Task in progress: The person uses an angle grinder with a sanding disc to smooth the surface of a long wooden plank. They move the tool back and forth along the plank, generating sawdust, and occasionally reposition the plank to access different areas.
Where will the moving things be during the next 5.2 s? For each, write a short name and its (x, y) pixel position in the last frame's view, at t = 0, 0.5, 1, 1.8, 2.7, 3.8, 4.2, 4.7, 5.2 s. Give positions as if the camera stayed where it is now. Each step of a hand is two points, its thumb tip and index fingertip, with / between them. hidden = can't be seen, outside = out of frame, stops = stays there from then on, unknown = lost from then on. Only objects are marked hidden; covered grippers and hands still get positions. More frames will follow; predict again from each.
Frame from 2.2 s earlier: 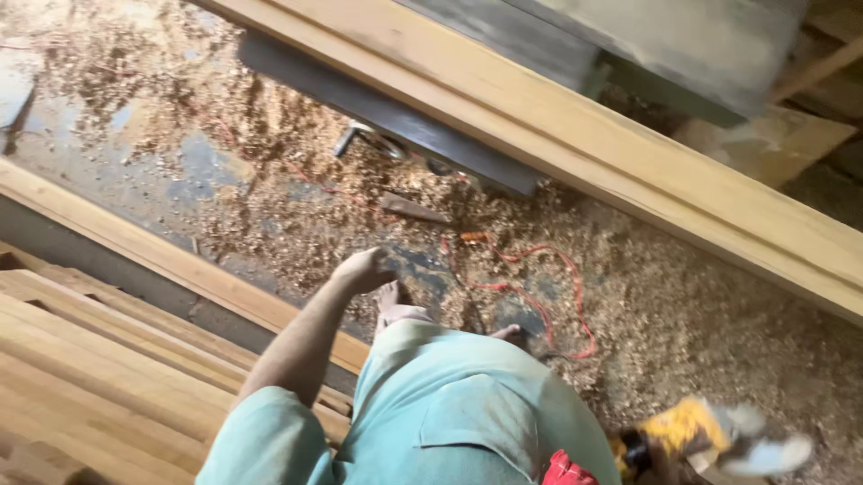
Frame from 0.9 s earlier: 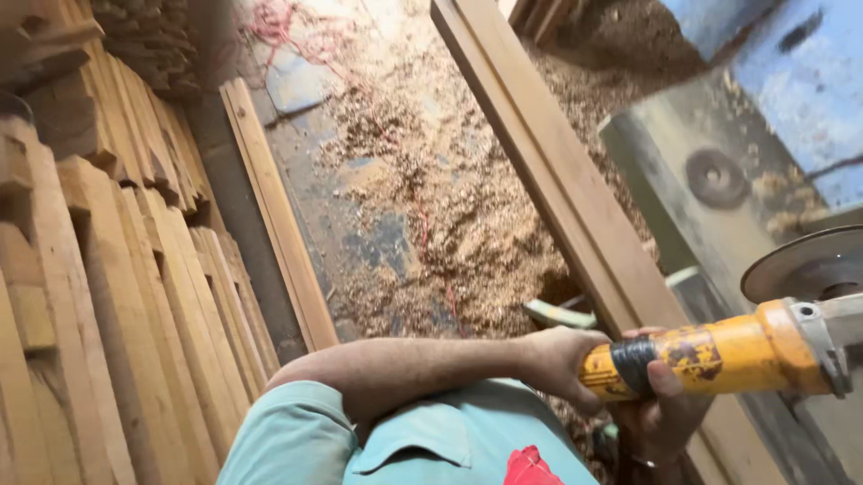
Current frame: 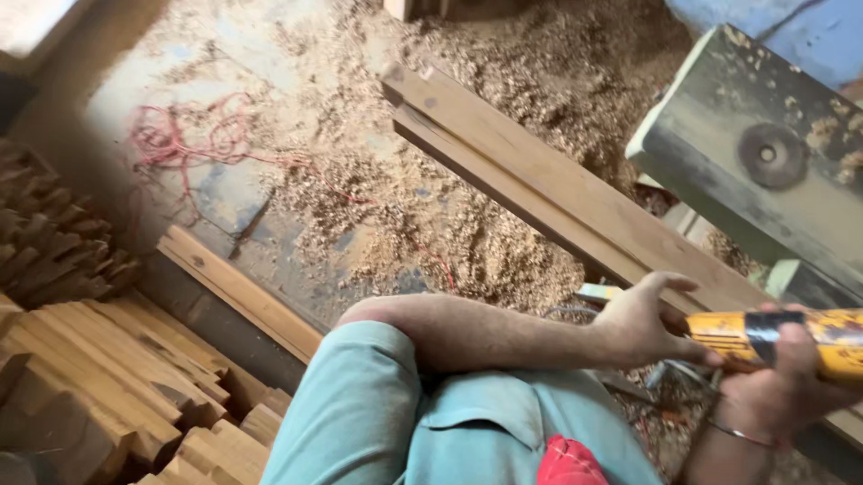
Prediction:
yellow angle grinder with sanding disc: (829, 342) (657, 282) (568, 216) (699, 334) (667, 296) (692, 317) (821, 439) outside (709, 351)
left hand: (707, 368)/(681, 287) (638, 312)/(620, 304) (583, 247)/(575, 233) (717, 366)/(692, 345) (683, 313)/(667, 309) (714, 340)/(689, 332) (734, 415)/(726, 375) (629, 290)/(663, 235) (689, 373)/(651, 354)
right hand: (787, 336)/(824, 326) (604, 317)/(637, 290) (548, 276)/(592, 222) (682, 371)/(718, 347) (660, 334)/(675, 309) (692, 350)/(694, 331) (803, 463)/(800, 443) outside (706, 383)/(698, 363)

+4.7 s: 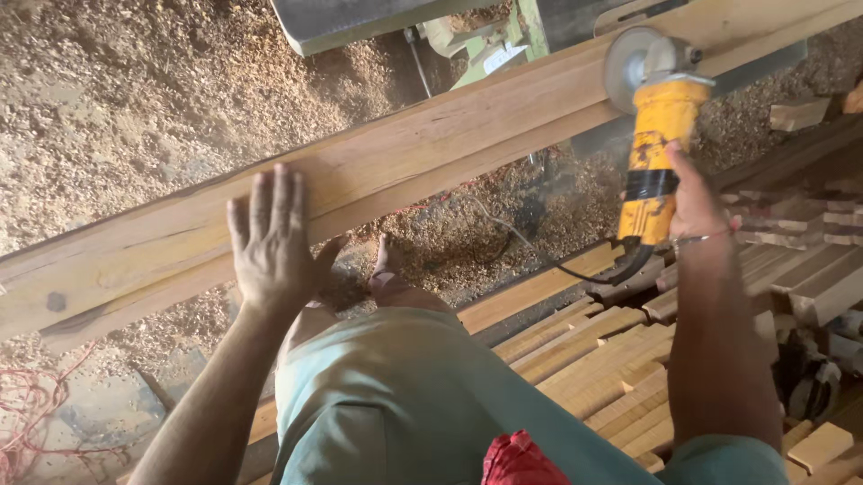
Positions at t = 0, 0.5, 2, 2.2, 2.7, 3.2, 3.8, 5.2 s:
yellow angle grinder with sanding disc: (663, 128) (444, 211) (196, 344) (275, 309) (468, 220) (553, 170) (628, 134) (223, 307)
left hand: (349, 242)/(298, 171) (442, 273)/(431, 251) (213, 359)/(239, 323) (289, 327)/(309, 294) (489, 243)/(490, 233) (528, 228)/(504, 206) (314, 238)/(283, 165) (229, 321)/(241, 284)
right hand: (671, 144)/(642, 143) (466, 249)/(458, 217) (225, 387)/(216, 332) (293, 355)/(288, 305) (488, 268)/(482, 231) (565, 211)/(556, 178) (635, 154)/(611, 154) (249, 341)/(239, 298)

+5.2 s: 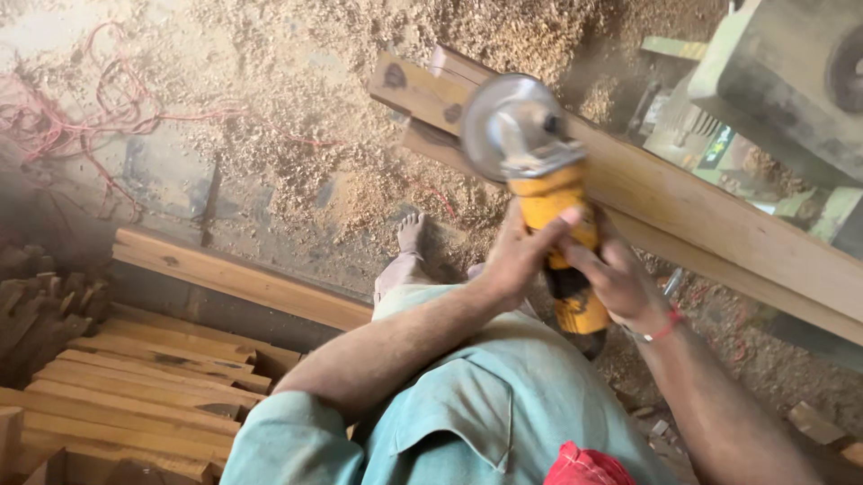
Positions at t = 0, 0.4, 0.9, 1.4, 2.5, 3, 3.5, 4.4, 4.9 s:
yellow angle grinder with sanding disc: (547, 199) (327, 127) (614, 188) (758, 260) (860, 265) (760, 229) outside outside outside
left hand: (567, 215)/(555, 193) (347, 148)/(361, 126) (636, 213)/(622, 199) (757, 278)/(713, 265) (698, 243)/(685, 198) (762, 249)/(737, 248) outside (760, 280)/(814, 221) (714, 294)/(690, 247)
right hand: (564, 243)/(558, 202) (359, 182)/(377, 139) (637, 241)/(638, 192) (767, 295)/(750, 271) (852, 288)/(826, 268) (784, 278)/(787, 240) outside outside outside/(856, 293)

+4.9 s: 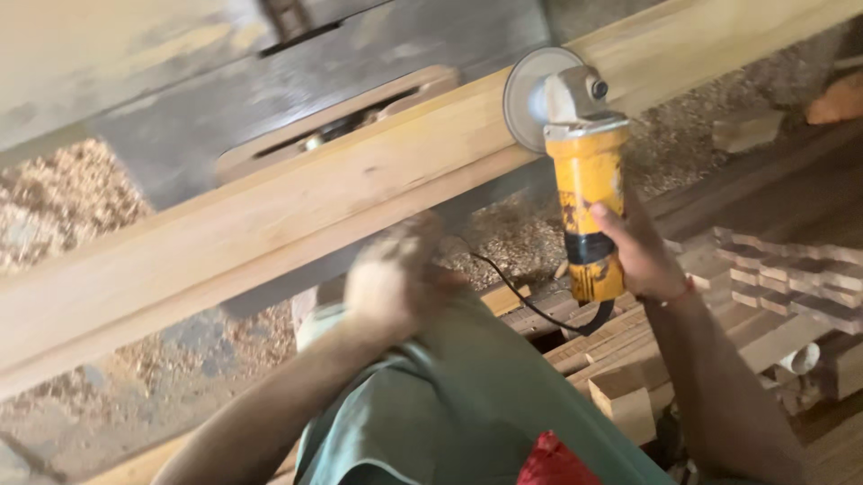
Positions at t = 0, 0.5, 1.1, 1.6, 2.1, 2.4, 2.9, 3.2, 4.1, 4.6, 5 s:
yellow angle grinder with sanding disc: (587, 164) (443, 229) (528, 214) (634, 160) (724, 86) (696, 121) (490, 193) (483, 185) outside outside outside
left hand: (459, 279)/(425, 239) (462, 246)/(462, 232) (553, 231)/(538, 212) (632, 220)/(598, 198) (438, 215)/(431, 126) (388, 223)/(357, 141) (473, 251)/(471, 220) (508, 197)/(504, 183) outside outside outside
right hand: (598, 206)/(581, 175) (463, 277)/(452, 226) (542, 269)/(537, 210) (644, 212)/(639, 163) (720, 122)/(701, 104) (688, 164)/(676, 133) (501, 247)/(494, 187) (519, 247)/(512, 177) outside outside outside

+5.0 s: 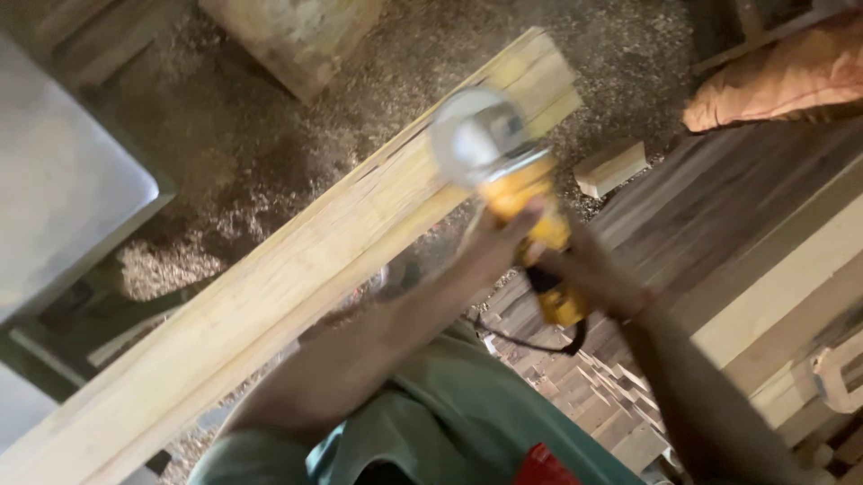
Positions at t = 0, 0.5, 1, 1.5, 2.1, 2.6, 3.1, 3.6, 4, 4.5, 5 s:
yellow angle grinder with sanding disc: (518, 191) (574, 145) (581, 169) (586, 159) (347, 298) (144, 419) (321, 300) (460, 216) (357, 311) (120, 455) (54, 476)
left hand: (538, 199)/(540, 197) (591, 154)/(572, 160) (602, 170)/(585, 170) (613, 163)/(598, 165) (359, 309)/(369, 287) (158, 422)/(193, 393) (339, 312)/(358, 288) (313, 340)/(258, 274) (196, 435)/(88, 416) (120, 471)/(152, 430) outside/(82, 445)
right hand: (535, 248)/(537, 198) (578, 214)/(583, 155) (582, 229)/(599, 171) (589, 227)/(599, 168) (372, 361)/(370, 288) (193, 465)/(179, 386) (343, 365)/(340, 297) (476, 256)/(464, 230) (378, 364)/(374, 322) outside/(138, 436) outside/(79, 449)

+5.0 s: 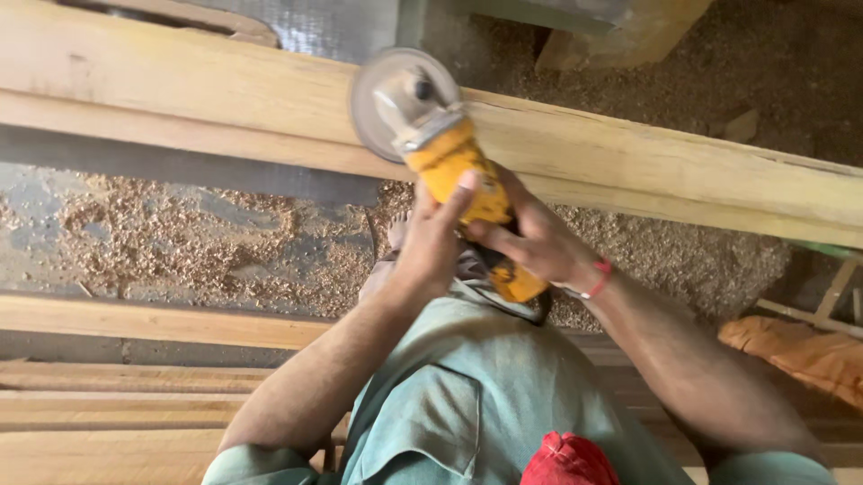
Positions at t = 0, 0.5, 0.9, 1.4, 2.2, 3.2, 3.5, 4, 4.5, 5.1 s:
yellow angle grinder with sanding disc: (450, 164) (741, 232) outside (859, 297) outside (699, 230) (588, 209) (311, 150) (486, 178) (850, 285)
left hand: (467, 177)/(465, 160) (767, 256)/(729, 235) outside outside/(847, 295) outside (715, 250)/(684, 231) (608, 227)/(589, 206) (326, 165)/(338, 151) (505, 199)/(504, 180) outside/(824, 287)
right hand: (476, 233)/(476, 162) (739, 286)/(741, 245) outside (859, 351)/outside outside (709, 299)/(732, 232) (598, 277)/(617, 205) (336, 223)/(351, 138) (500, 246)/(513, 175) (841, 343)/(842, 301)

